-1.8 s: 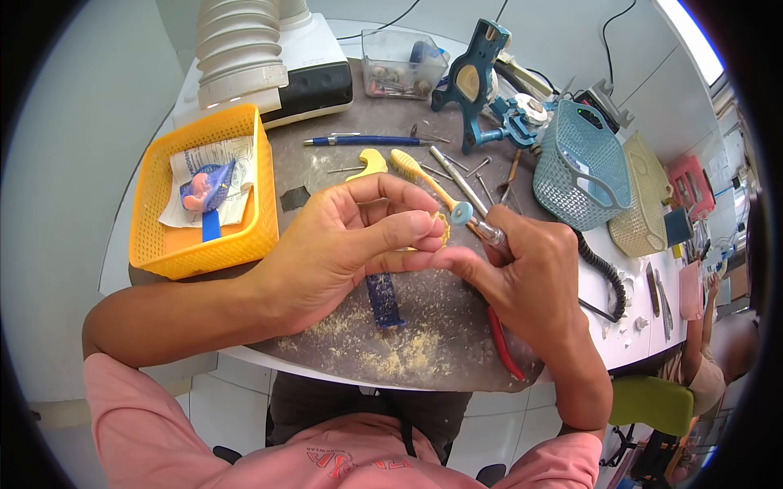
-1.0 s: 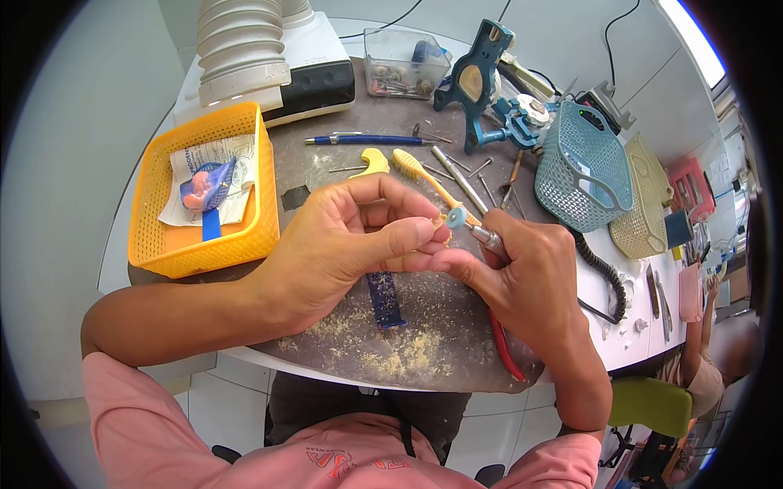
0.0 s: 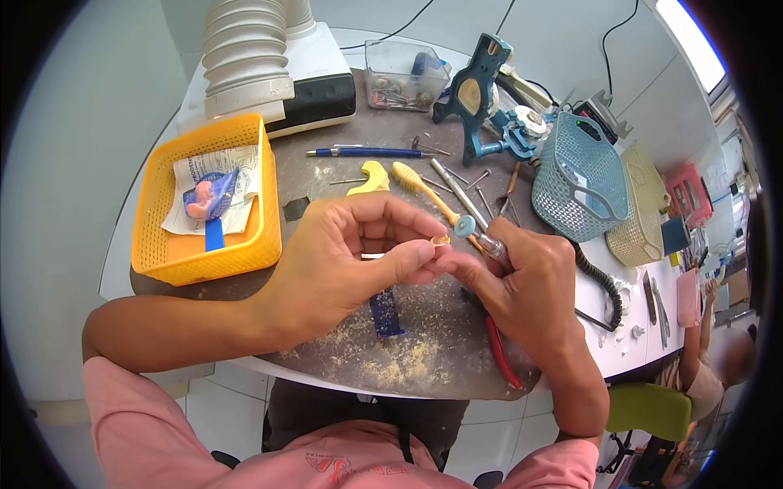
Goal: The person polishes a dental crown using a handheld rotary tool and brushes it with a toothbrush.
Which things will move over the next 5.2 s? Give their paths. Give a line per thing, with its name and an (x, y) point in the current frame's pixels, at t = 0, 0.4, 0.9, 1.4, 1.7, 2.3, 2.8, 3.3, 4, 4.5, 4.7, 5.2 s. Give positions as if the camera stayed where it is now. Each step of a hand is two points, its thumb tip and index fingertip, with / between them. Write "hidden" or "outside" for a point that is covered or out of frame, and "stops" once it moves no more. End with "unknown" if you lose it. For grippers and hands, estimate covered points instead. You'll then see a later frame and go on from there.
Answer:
rotary handpiece with blue polishing wheel: (494, 247) (486, 255) (483, 258) (482, 260) (480, 259) (484, 253) (482, 253) (483, 258) stops
left hand: (431, 251)/(439, 231) (423, 248)/(428, 231) (425, 255)/(423, 237) (423, 254)/(422, 238) (422, 253)/(421, 238) (424, 246)/(427, 232) (423, 243)/(431, 230) (426, 251)/(432, 236) (426, 255)/(430, 238) (428, 249)/(431, 228) (428, 252)/(428, 232) (429, 253)/(431, 238)
right hand: (437, 274)/(493, 264) (424, 288)/(479, 261) (422, 290)/(477, 267) (422, 290)/(480, 269) (424, 287)/(480, 269) (429, 281)/(488, 270) (428, 285)/(485, 267) (429, 289)/(483, 268) (428, 289)/(486, 268) (432, 283)/(489, 267) (430, 286)/(489, 269) (428, 291)/(489, 271)

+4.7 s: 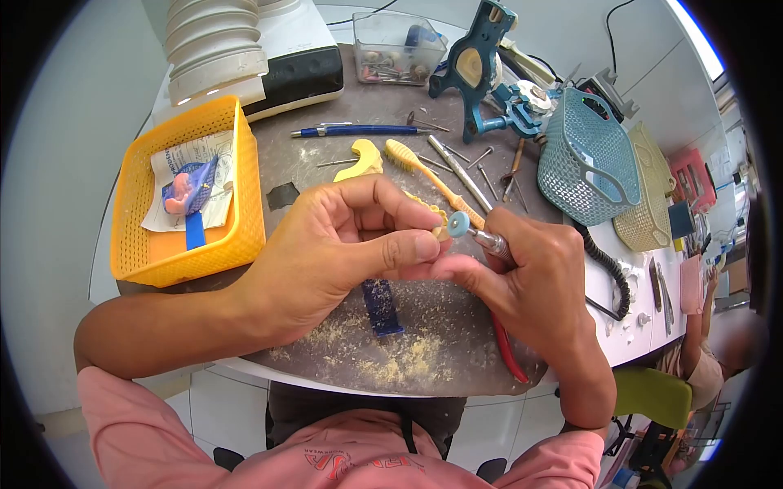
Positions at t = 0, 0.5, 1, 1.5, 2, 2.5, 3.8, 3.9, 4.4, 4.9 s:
right hand: (430, 279)/(495, 258) (428, 284)/(496, 260) (426, 288)/(495, 259) (439, 274)/(505, 254) (443, 250)/(509, 256) (430, 275)/(495, 256) (425, 284)/(492, 258) stops

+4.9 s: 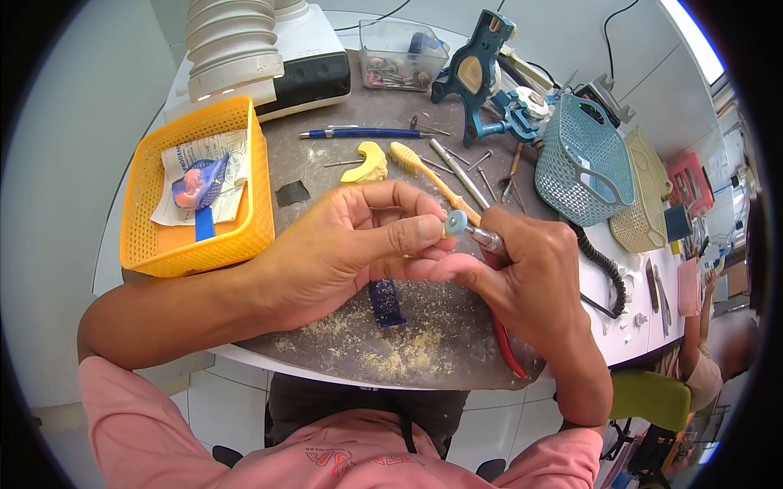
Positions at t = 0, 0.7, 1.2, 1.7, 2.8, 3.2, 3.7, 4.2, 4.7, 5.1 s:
rotary handpiece with blue polishing wheel: (492, 242) (494, 238) (493, 240) (493, 238) (494, 237) (494, 237) (494, 236) (492, 240) (503, 229) (493, 237)
right hand: (428, 280)/(493, 255) (432, 271)/(492, 252) (430, 268)/(493, 252) (435, 267)/(496, 251) (435, 265)/(497, 252) (432, 269)/(496, 252) (436, 263)/(496, 251) (431, 270)/(493, 252) (447, 245)/(499, 245) (433, 262)/(492, 251)

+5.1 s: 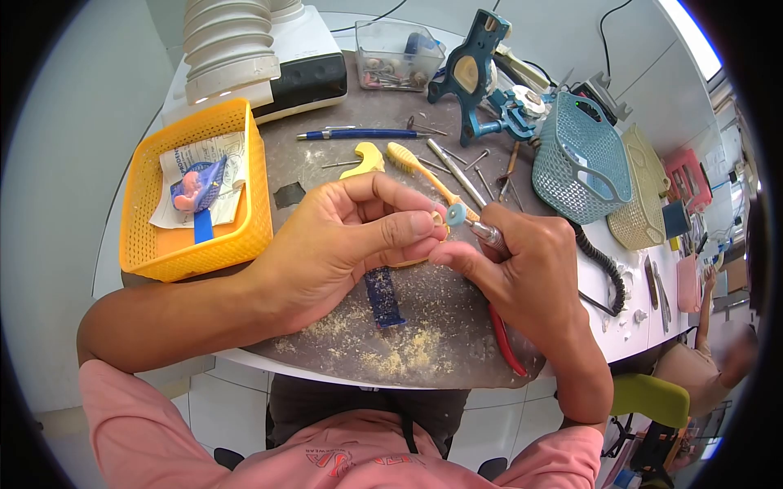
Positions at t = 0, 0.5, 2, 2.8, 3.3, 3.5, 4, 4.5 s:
right hand: (431, 261)/(490, 250) (429, 262)/(489, 251) (425, 273)/(490, 253) (429, 266)/(491, 252) (429, 262)/(489, 251) (430, 262)/(488, 251) (434, 258)/(491, 249) (448, 241)/(493, 241)

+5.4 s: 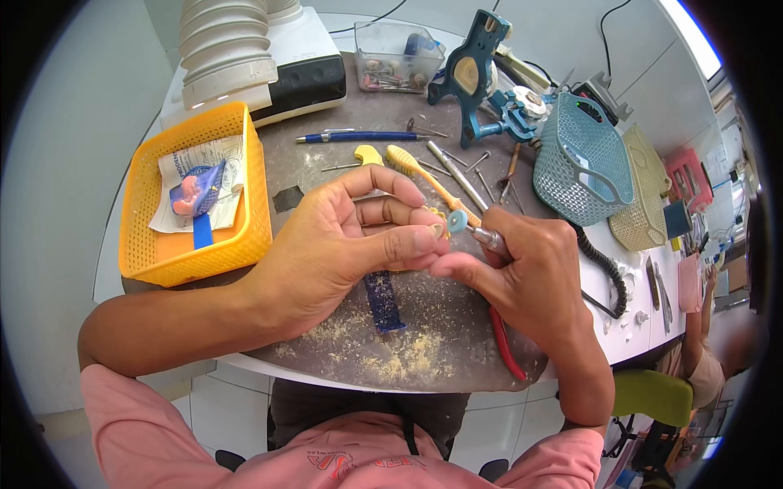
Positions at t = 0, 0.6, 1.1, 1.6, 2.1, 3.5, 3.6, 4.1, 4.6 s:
left hand: (427, 236)/(419, 201) (432, 243)/(423, 200) (432, 240)/(432, 220) (432, 234)/(432, 223) (429, 230)/(429, 220) (436, 249)/(443, 236) (437, 251)/(445, 237) (426, 238)/(439, 221) (428, 242)/(439, 224)
right hand: (429, 279)/(494, 256) (428, 284)/(489, 255) (425, 290)/(491, 260) (427, 286)/(498, 257) (427, 288)/(495, 256) (448, 250)/(510, 253) (447, 249)/(510, 253) (431, 283)/(496, 258) (430, 284)/(495, 259)

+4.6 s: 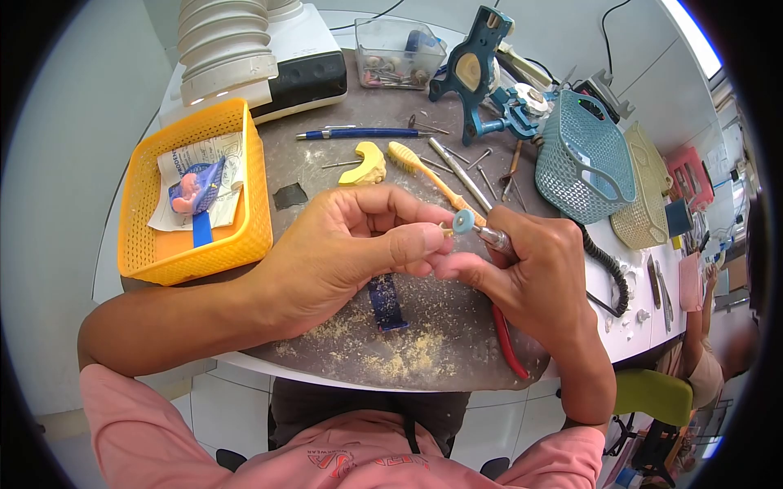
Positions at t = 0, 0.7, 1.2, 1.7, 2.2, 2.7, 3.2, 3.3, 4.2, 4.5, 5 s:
left hand: (431, 240)/(442, 221) (432, 237)/(441, 217) (425, 235)/(437, 219) (430, 242)/(439, 225) (430, 236)/(437, 222) (436, 252)/(437, 226) (443, 251)/(448, 230) (442, 252)/(448, 230) (440, 246)/(453, 226) (431, 236)/(447, 216) (432, 241)/(445, 222)
right hand: (432, 282)/(498, 257) (435, 279)/(497, 255) (429, 282)/(495, 258) (432, 284)/(491, 256) (431, 281)/(495, 258) (445, 261)/(501, 251) (449, 253)/(500, 251) (450, 252)/(500, 250) (447, 257)/(500, 250) (434, 278)/(495, 256) (432, 277)/(491, 260)

